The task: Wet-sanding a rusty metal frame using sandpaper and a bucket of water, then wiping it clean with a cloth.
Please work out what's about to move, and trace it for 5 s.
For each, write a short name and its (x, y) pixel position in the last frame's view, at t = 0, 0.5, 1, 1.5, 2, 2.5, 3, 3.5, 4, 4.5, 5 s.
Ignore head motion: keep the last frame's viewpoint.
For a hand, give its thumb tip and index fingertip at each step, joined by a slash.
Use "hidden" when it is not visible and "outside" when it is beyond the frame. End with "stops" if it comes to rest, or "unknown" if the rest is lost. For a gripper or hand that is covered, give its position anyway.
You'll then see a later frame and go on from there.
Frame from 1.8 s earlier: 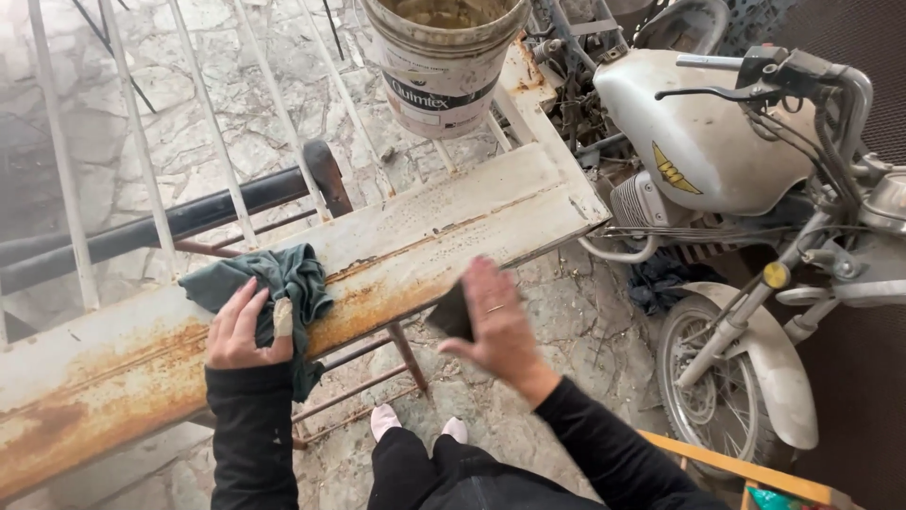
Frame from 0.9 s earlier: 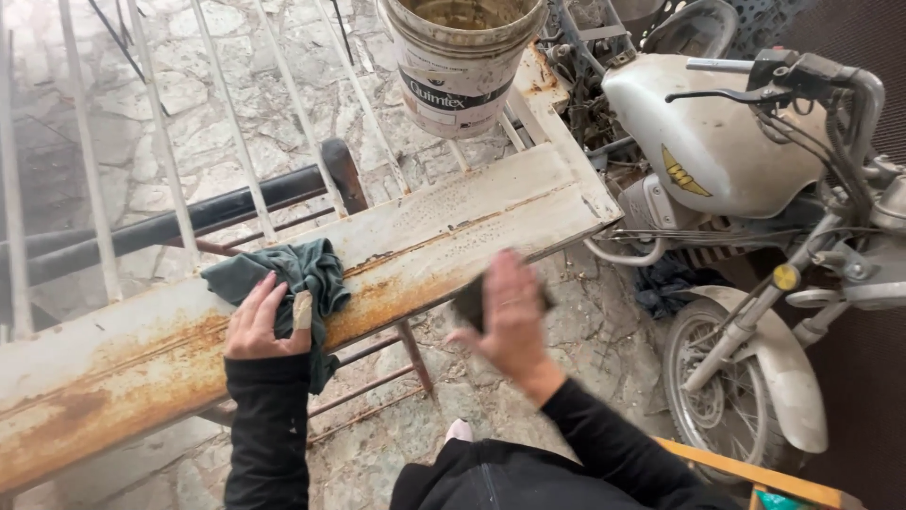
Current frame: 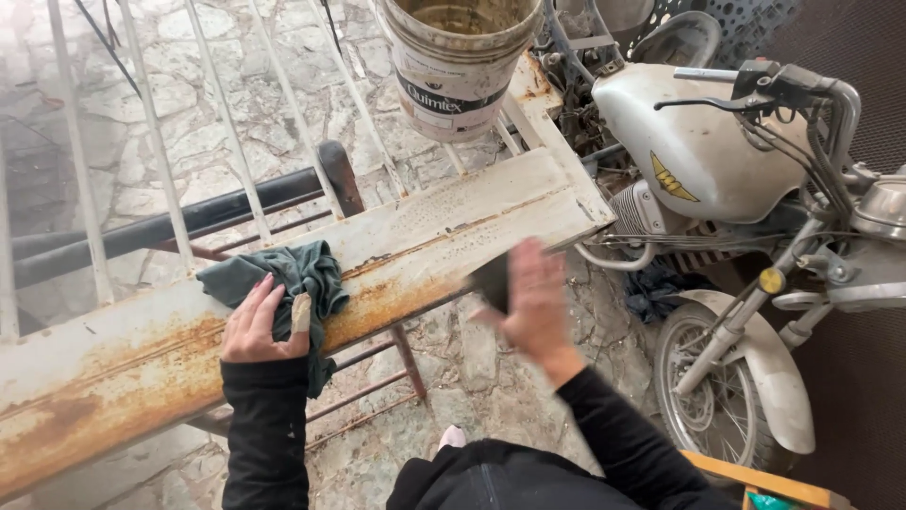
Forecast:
dark sandpaper sheet: (512, 282) (503, 293) (376, 344) (434, 305) (345, 351) (408, 310) (403, 302) (356, 350) (413, 311) (366, 348) (410, 319)
green cloth rag: (283, 292) (279, 287) (274, 276) (98, 348) (151, 337) (145, 338) (146, 337) (139, 337) (141, 339) (142, 339) (150, 340)
left hand: (304, 297)/(281, 285) (316, 296)/(285, 282) (309, 290)/(289, 275) (131, 356)/(126, 345) (179, 340)/(176, 325) (171, 344)/(171, 327) (170, 353)/(171, 328) (173, 339)/(169, 328) (172, 346)/(171, 329) (168, 352)/(170, 328) (175, 363)/(175, 329)
right hand: (460, 321)/(506, 246) (450, 330)/(500, 252) (333, 398)/(375, 297) (378, 331)/(430, 266) (322, 361)/(361, 290) (361, 321)/(412, 265) (351, 319)/(412, 260) (317, 373)/(367, 298) (361, 340)/(421, 274) (320, 379)/(376, 296) (356, 353)/(412, 280)

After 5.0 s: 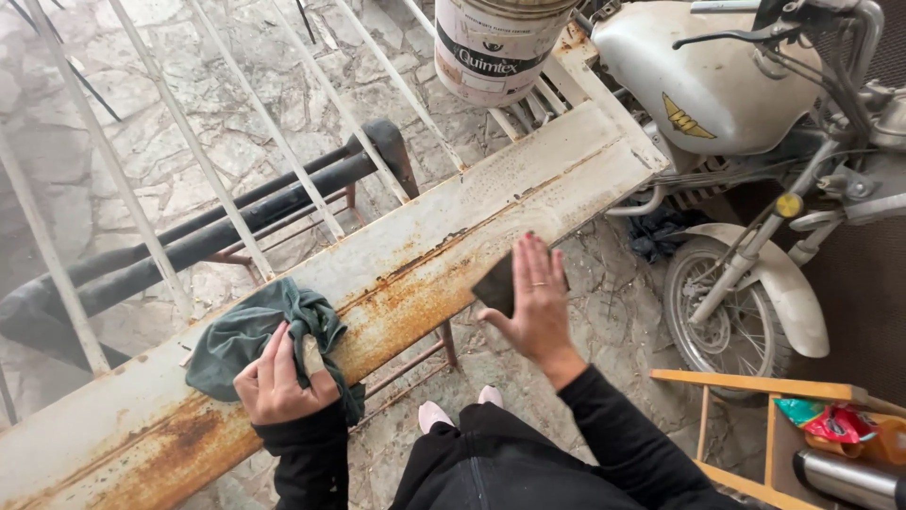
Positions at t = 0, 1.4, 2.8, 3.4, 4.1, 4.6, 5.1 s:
dark sandpaper sheet: (518, 285) (502, 311) (548, 266) (461, 307) (472, 290) (477, 265) (444, 281)
left hand: (304, 362)/(290, 329) (299, 359)/(285, 328) (301, 333)/(288, 332) stops
right hand: (473, 325)/(510, 247) (477, 344)/(497, 263) (492, 312)/(521, 232) (419, 352)/(437, 269) (428, 330)/(454, 245) (431, 281)/(467, 221) (402, 300)/(426, 225)

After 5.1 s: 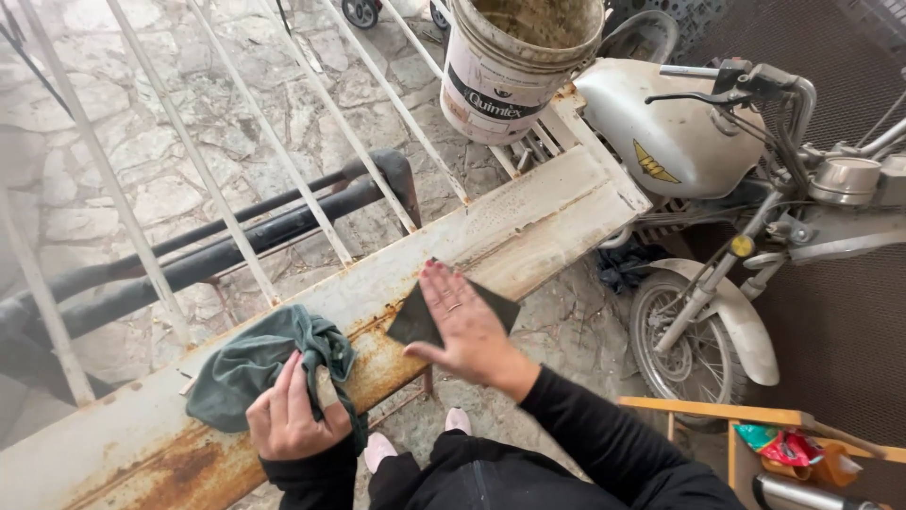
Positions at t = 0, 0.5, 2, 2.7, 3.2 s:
dark sandpaper sheet: (452, 316) (461, 266) (408, 323) (421, 327) (513, 264)
green cloth rag: (276, 370) (258, 390) (215, 406) (216, 408) (219, 402)
left hand: (311, 370)/(302, 358) (247, 396)/(246, 380) (219, 416)/(214, 400) (220, 409)/(212, 399) (227, 420)/(215, 401)
right hand: (411, 335)/(433, 261) (409, 279)/(440, 225) (356, 339)/(393, 267) (370, 330)/(429, 266) (451, 251)/(518, 223)

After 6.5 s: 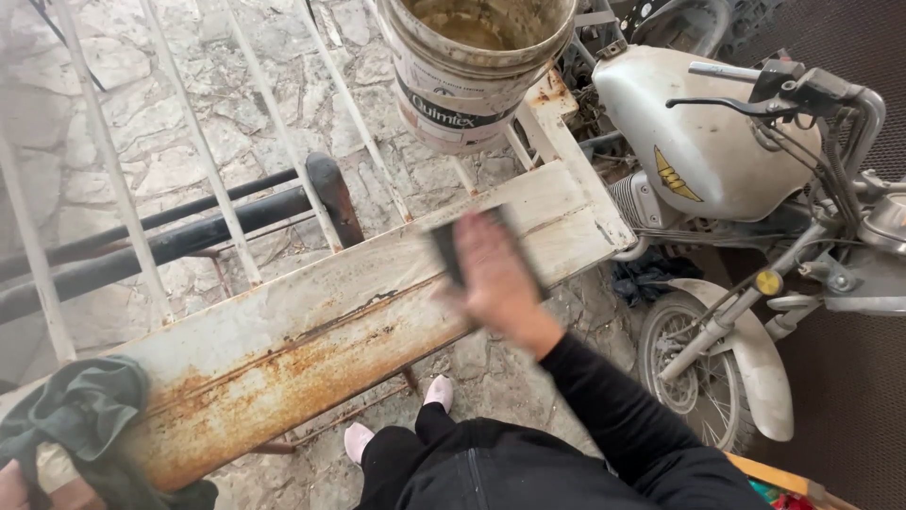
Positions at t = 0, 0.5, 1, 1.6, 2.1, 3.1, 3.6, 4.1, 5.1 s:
dark sandpaper sheet: (486, 259) (535, 223) (455, 265) (532, 274) (637, 93) outside outside hidden (510, 259)
green cloth rag: hidden (82, 430) (76, 436) (92, 439) (29, 450) (83, 442) (79, 437) (75, 431) (81, 441)
right hand: (436, 295)/(463, 221) (475, 216)/(519, 180) (397, 279)/(443, 222) (477, 338)/(522, 242) (723, 72)/(742, 39) (463, 37)/(468, 48) outside unknown

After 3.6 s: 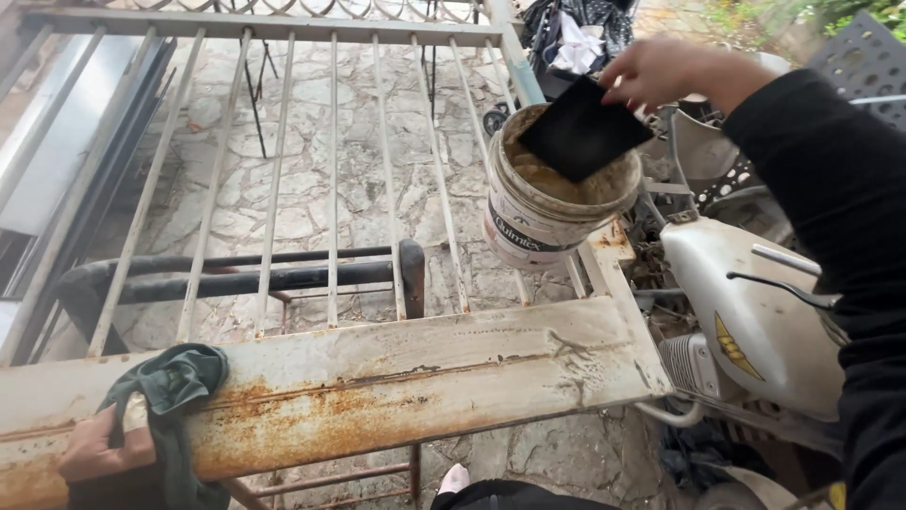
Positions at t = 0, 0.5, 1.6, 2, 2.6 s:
dark sandpaper sheet: (583, 130) hidden (545, 374) (490, 391) (566, 358)

